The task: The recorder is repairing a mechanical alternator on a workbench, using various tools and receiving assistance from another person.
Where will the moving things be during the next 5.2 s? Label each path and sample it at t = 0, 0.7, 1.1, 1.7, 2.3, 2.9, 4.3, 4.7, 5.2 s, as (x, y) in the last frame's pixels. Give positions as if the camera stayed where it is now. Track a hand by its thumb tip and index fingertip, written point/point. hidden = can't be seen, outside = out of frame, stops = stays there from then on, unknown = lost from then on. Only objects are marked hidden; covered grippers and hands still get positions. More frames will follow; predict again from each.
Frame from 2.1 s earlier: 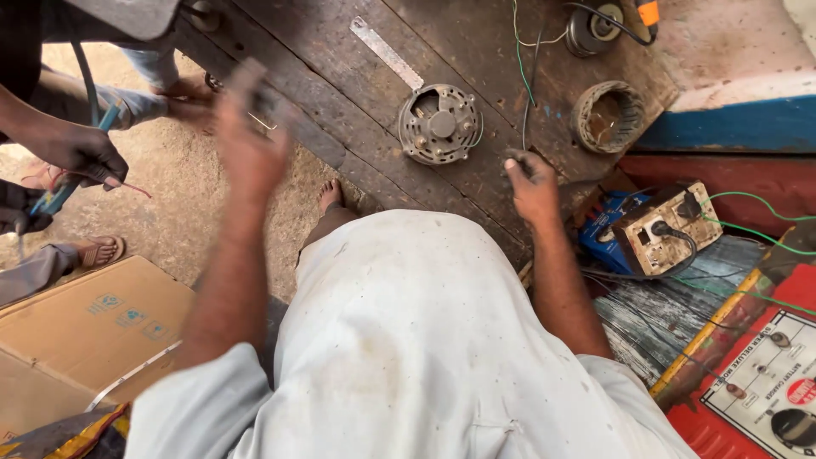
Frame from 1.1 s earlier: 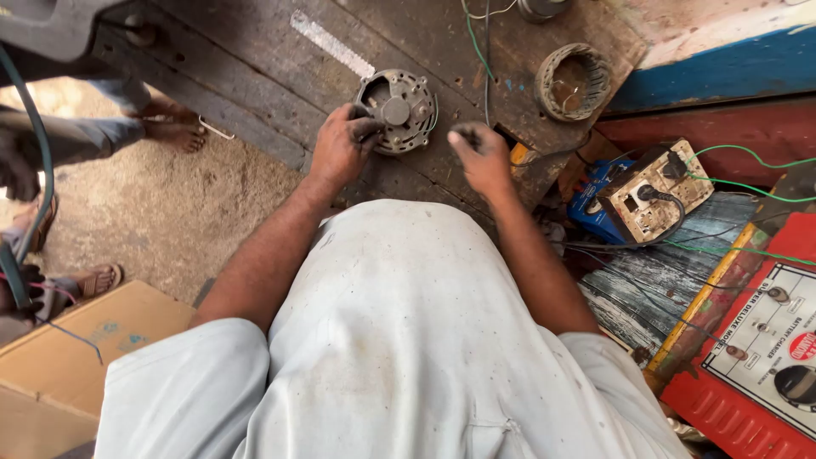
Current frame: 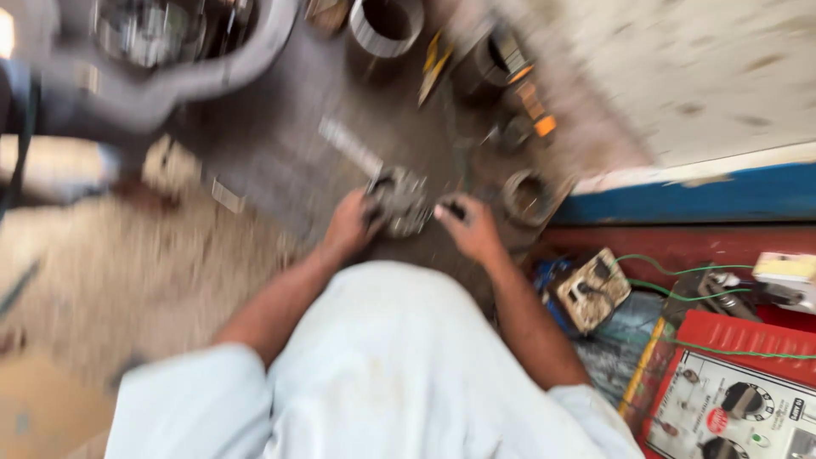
left hand: (385, 222)/(379, 202) (378, 234)/(358, 189) (391, 226)/(382, 179) (391, 224)/(383, 181) stops
right hand: (437, 212)/(442, 204) (391, 213)/(395, 197) (391, 215)/(394, 201) (389, 209)/(394, 189) (389, 213)/(399, 189) (390, 218)/(400, 199) (392, 216)/(396, 200) (391, 215)/(393, 200) (384, 216)/(394, 201)

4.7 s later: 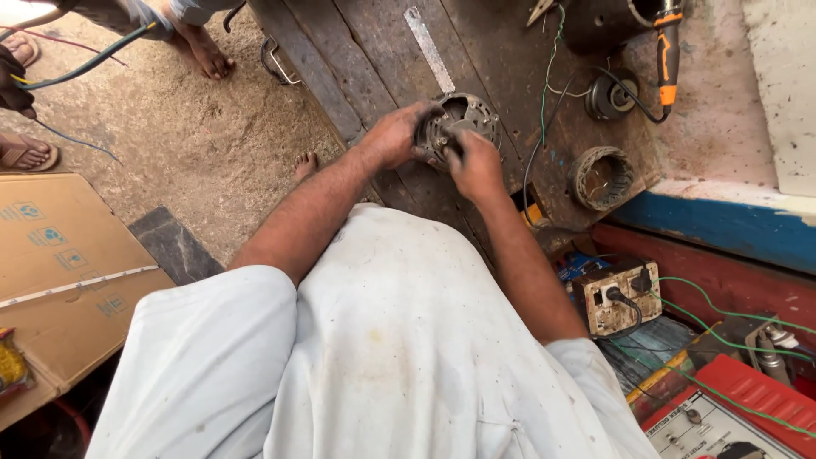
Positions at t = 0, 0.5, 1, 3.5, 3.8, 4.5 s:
right hand: (438, 146)/(446, 129) (429, 144)/(446, 130) (436, 144)/(441, 133) (474, 168)/(477, 159) (434, 156)/(455, 153) (464, 143)/(478, 133)

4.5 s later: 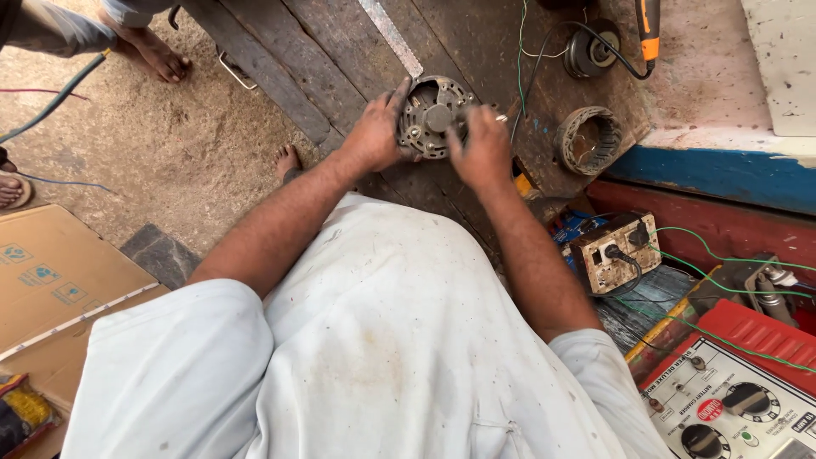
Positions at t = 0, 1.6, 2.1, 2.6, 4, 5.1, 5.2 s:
round grey alternator housing: (436, 117) (447, 107) stops
metal T-handle socket wrench: hidden outside hidden hidden (565, 86) (536, 106) (553, 87)
left hand: (415, 161)/(404, 77) (242, 30)/(252, 40) (233, 40)/(245, 51) (239, 18)/(250, 34) (510, 109)/(514, 99) (440, 132)/(444, 74) (437, 134)/(448, 71)
right hand: (446, 133)/(459, 122) outside unknown

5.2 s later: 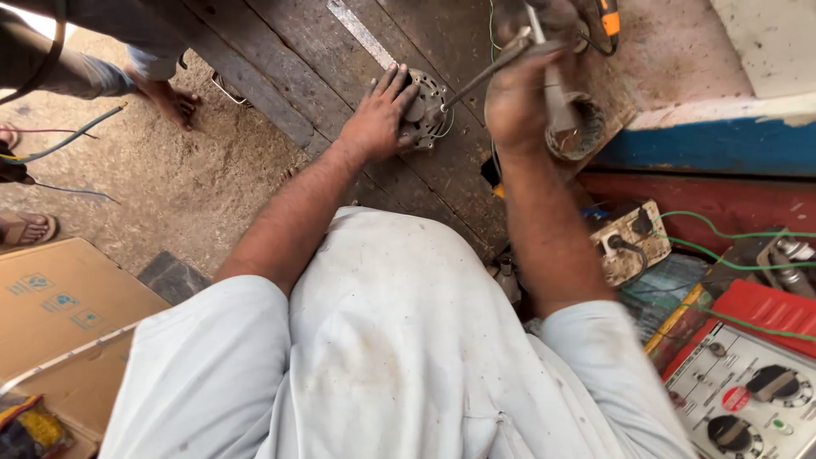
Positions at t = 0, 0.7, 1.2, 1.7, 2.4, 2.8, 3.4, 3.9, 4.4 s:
metal T-handle socket wrench: (486, 73) (491, 81) (487, 84) (487, 80) (488, 80) (487, 82) (481, 79) (494, 73) (513, 69)
left hand: (415, 138)/(417, 77) (491, 95)/(491, 29) (486, 104)/(499, 50) (494, 100)/(507, 66) (486, 97)/(497, 39) (494, 92)/(497, 39) (482, 112)/(491, 58) (411, 111)/(434, 84) (426, 110)/(434, 95)
right hand: (532, 62)/(498, 33) (504, 35)/(522, 17) (485, 33)/(501, 4) (495, 27)/(504, 30) (494, 31)/(495, 24) (499, 36)/(502, 14) (496, 35)/(495, 30) (518, 33)/(509, 41) (550, 26)/(531, 40)

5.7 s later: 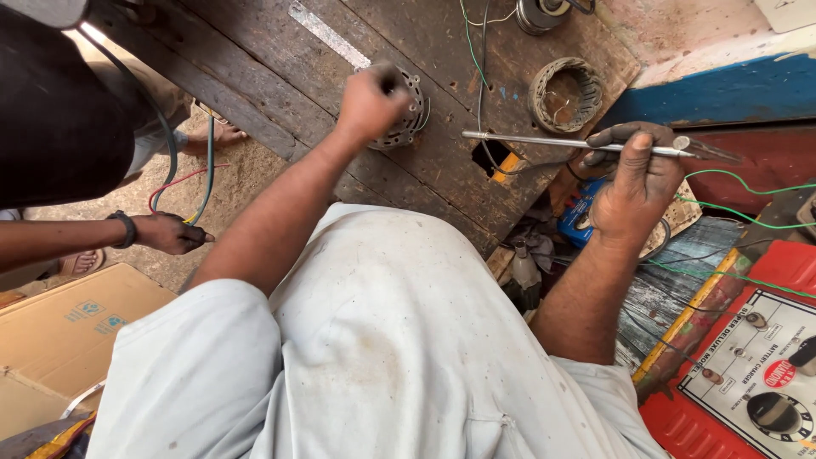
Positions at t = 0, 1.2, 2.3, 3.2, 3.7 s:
metal T-handle socket wrench: (574, 143) (583, 149) (449, 186) (439, 201) (439, 201)
left hand: (404, 98)/(405, 95) (410, 114)/(396, 103) (409, 114)/(402, 103) (410, 117)/(398, 109) (317, 124)/(299, 109)
right hand: (646, 137)/(613, 140) (660, 146)/(629, 143) (440, 196)/(453, 199) (455, 118)/(459, 108) (418, 124)/(420, 108)

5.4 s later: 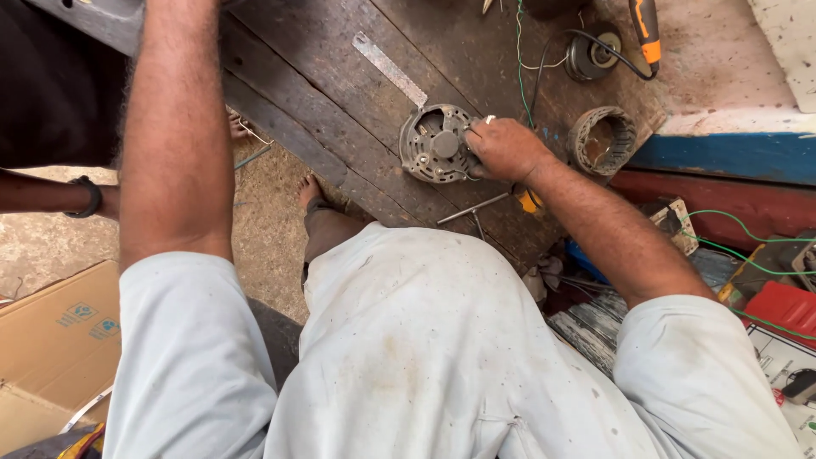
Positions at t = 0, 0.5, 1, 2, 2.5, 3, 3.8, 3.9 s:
round grey alternator housing: (440, 144) (449, 135) (460, 147) (462, 147) (455, 157) (455, 157) (447, 147) (449, 148)
metal T-handle socket wrench: (479, 226) (479, 226) (479, 226) (479, 226) (479, 226) (486, 228) (560, 187) (553, 176)
right hand: (476, 171)/(475, 144) (473, 156)/(469, 128) (474, 163)/(473, 142) (473, 159)/(471, 134) (501, 190)/(505, 189) (482, 236)/(497, 229) (737, 186)/(664, 167) (709, 171)/(649, 142)

